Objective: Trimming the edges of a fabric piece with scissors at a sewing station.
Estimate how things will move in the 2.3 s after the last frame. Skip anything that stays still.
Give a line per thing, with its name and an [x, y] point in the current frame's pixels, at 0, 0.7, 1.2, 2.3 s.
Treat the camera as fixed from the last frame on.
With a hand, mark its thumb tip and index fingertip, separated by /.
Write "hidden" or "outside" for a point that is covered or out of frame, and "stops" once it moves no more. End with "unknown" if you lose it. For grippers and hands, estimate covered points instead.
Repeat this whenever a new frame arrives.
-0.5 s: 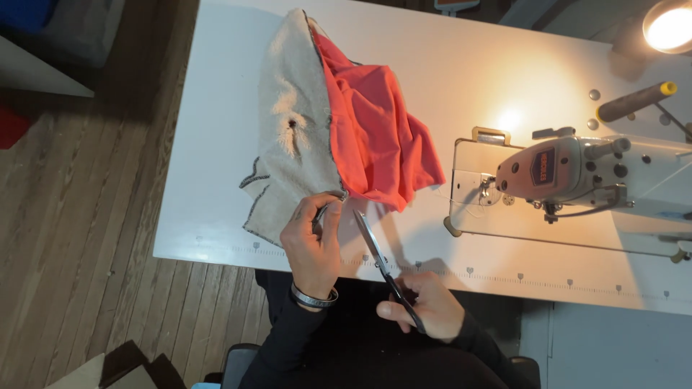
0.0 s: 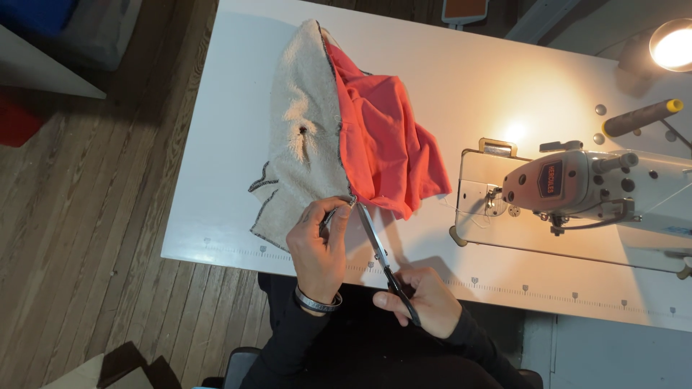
black-handled scissors: [386, 265] [452, 236] [440, 170] [391, 262]
left hand: [343, 205]/[344, 203] [336, 203]/[337, 203] [358, 206]/[347, 201] [355, 196]/[355, 194]
right hand: [377, 296]/[388, 304] [410, 274]/[420, 253] [411, 198]/[426, 192] [387, 292]/[395, 307]

